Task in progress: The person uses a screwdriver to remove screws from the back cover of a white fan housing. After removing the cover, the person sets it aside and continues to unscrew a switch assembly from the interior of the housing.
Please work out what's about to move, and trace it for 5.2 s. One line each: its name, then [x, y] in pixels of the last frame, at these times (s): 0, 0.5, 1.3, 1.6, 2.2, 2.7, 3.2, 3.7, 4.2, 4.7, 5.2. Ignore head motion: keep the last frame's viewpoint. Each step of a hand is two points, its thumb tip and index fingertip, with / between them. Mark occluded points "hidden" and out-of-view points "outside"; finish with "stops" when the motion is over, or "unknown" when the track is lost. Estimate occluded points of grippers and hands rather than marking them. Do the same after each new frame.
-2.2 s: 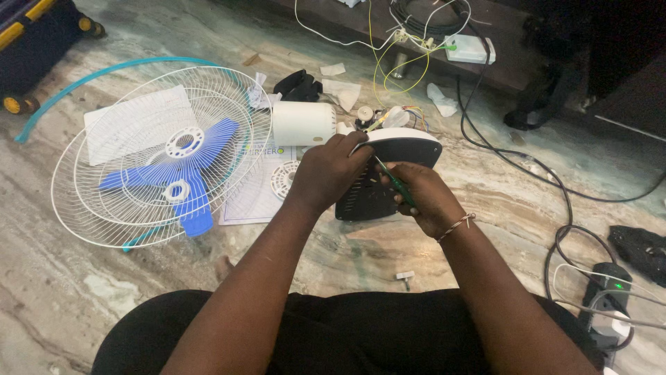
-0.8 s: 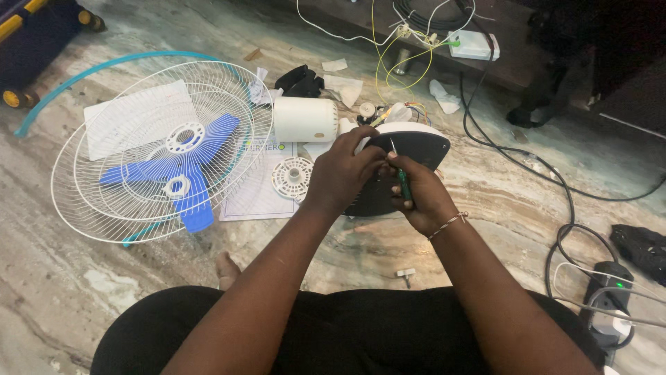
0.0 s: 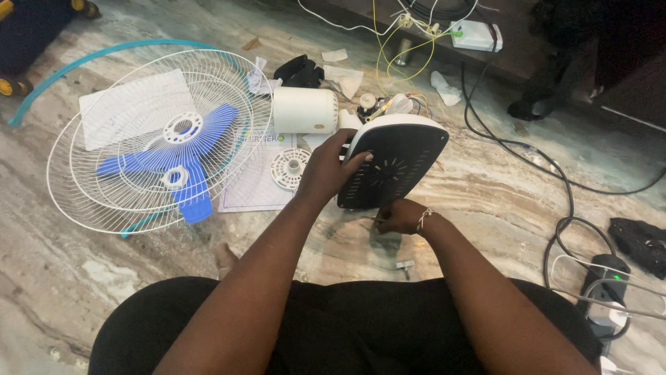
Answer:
white fan housing with black vented base cover: [390, 164] [390, 164] [387, 163] [383, 149] [374, 113] [373, 111] [371, 110] [373, 103] [374, 101] stops
green-handled screwdriver: [383, 214] [384, 211] [420, 187] [427, 169] [414, 159] [413, 161] [406, 179] [400, 160] [408, 155] [399, 163] [399, 167]
left hand: [372, 157]/[359, 138] [370, 161]/[357, 150] [362, 175]/[351, 163] [357, 159]/[349, 152] [360, 162]/[348, 154] [361, 162]/[357, 156] [364, 158]/[364, 155] [365, 153]/[364, 147] [360, 147]/[364, 150] [358, 144]/[363, 145] [357, 141]/[363, 146]
right hand: [378, 232]/[381, 225] [378, 226]/[378, 219] [413, 192]/[411, 183] [411, 166]/[405, 161] [399, 151]/[393, 148] [398, 159]/[390, 155] [403, 170]/[395, 170] [394, 167]/[398, 158] [392, 160]/[401, 152] [386, 167]/[391, 159] [387, 171]/[390, 163]

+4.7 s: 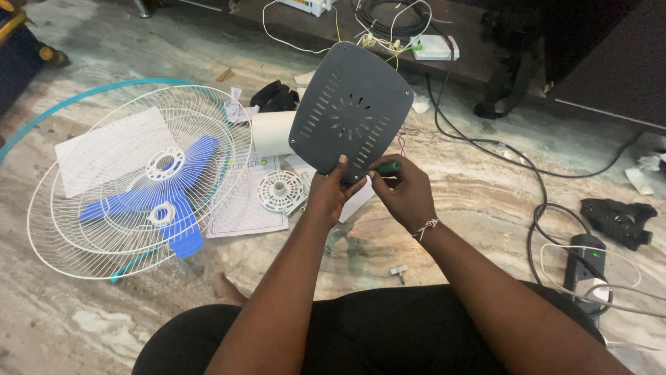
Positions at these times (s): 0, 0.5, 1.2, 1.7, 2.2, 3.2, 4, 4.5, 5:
green-handled screwdriver: [384, 170] [384, 173] [381, 173] [372, 168] [365, 171] [370, 171] [371, 168] [371, 169] [366, 174]
right hand: [372, 175]/[376, 166] [374, 179]/[375, 170] [371, 178]/[373, 171] [365, 176]/[372, 152] [361, 177]/[359, 158] [364, 179]/[365, 158] [373, 171]/[371, 153] [366, 176]/[374, 166] [365, 178]/[363, 167]

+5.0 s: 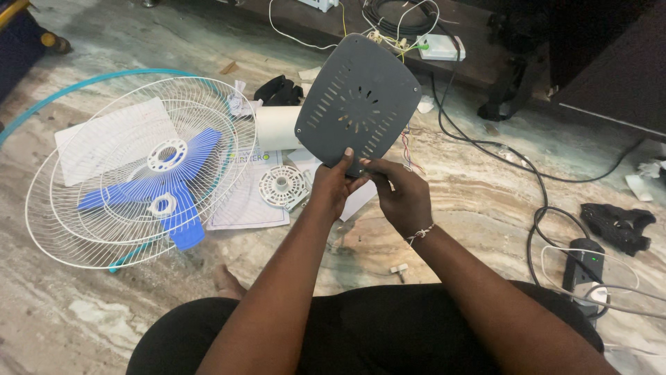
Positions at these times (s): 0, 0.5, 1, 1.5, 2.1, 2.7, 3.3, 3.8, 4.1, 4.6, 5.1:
right hand: [371, 175]/[369, 163] [369, 180]/[361, 165] [374, 172]/[366, 159] [362, 180]/[361, 166] [364, 180]/[356, 164] [370, 175]/[362, 161] [368, 182]/[365, 160] [371, 179]/[363, 159] [363, 182]/[363, 170] [371, 177]/[369, 163] [371, 178]/[369, 157]

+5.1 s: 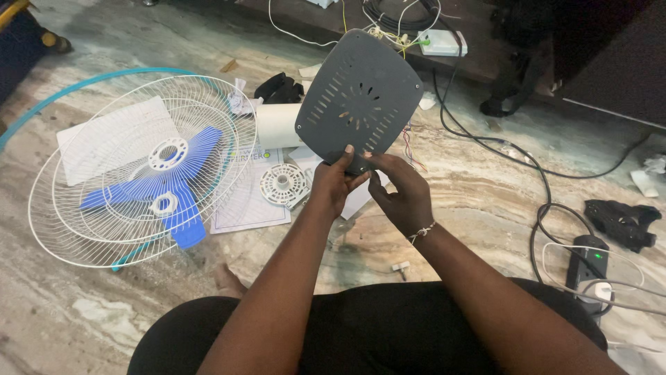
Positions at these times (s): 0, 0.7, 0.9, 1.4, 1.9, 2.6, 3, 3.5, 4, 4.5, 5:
white fan housing with black vented base cover: [359, 101] [361, 103] [364, 103] [365, 103] [365, 105] [365, 105] [366, 106] [367, 110] [373, 121] [372, 125] [374, 132]
green-handled screwdriver: [371, 166] [384, 169] [380, 174] [379, 175] [377, 200] [371, 222] [379, 205] [402, 195] [399, 183] [397, 182] [388, 190]
left hand: [349, 147]/[356, 156] [352, 149]/[358, 161] [355, 149]/[361, 157] [354, 150]/[358, 159] [353, 150]/[357, 158] [354, 151]/[358, 159] [354, 152]/[356, 160] [354, 156]/[356, 162] [351, 153]/[339, 155] [338, 142]/[326, 134] [340, 146]/[330, 135]
right hand: [372, 177]/[369, 156] [368, 176]/[378, 164] [361, 179]/[373, 169] [368, 179]/[371, 169] [369, 214]/[368, 211] [373, 233]/[368, 226] [376, 215]/[377, 210] [389, 162]/[381, 162] [383, 168]/[381, 174] [379, 172]/[378, 180] [386, 173]/[387, 189]

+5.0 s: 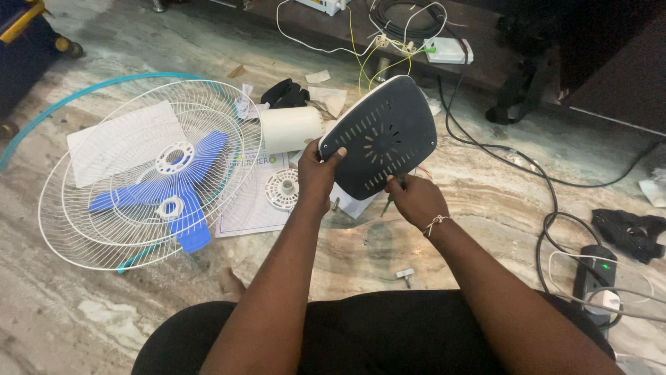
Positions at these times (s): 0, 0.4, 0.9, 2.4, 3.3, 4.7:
white fan housing with black vented base cover: [379, 138] [378, 140] [382, 146] [383, 150] [382, 153] [386, 159]
green-handled screwdriver: [392, 196] [384, 176] [359, 178] [363, 176] [363, 181] [359, 180]
left hand: [345, 152]/[335, 140] [346, 153]/[336, 142] [352, 158]/[341, 146] [353, 162]/[344, 150] [355, 165]/[345, 152] [359, 172]/[349, 158]
right hand: [391, 179]/[391, 194] [402, 160]/[386, 173] [367, 178]/[353, 183] [374, 174]/[360, 179] [372, 178]/[352, 182] [363, 183]/[352, 185]

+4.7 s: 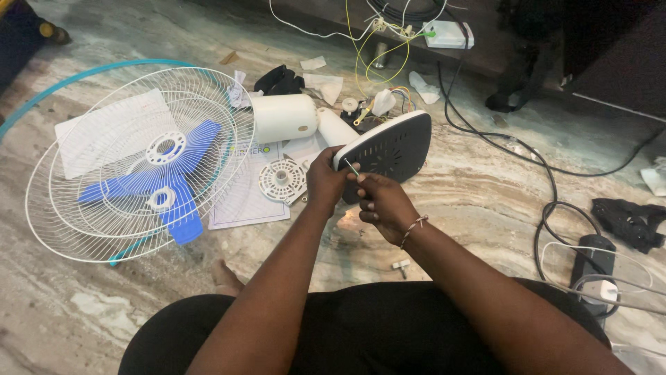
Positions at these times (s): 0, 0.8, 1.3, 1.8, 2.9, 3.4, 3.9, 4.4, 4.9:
left hand: [356, 166]/[346, 152] [360, 167]/[348, 152] [359, 168]/[346, 154] [358, 170]/[347, 154] [349, 171]/[344, 147] stops

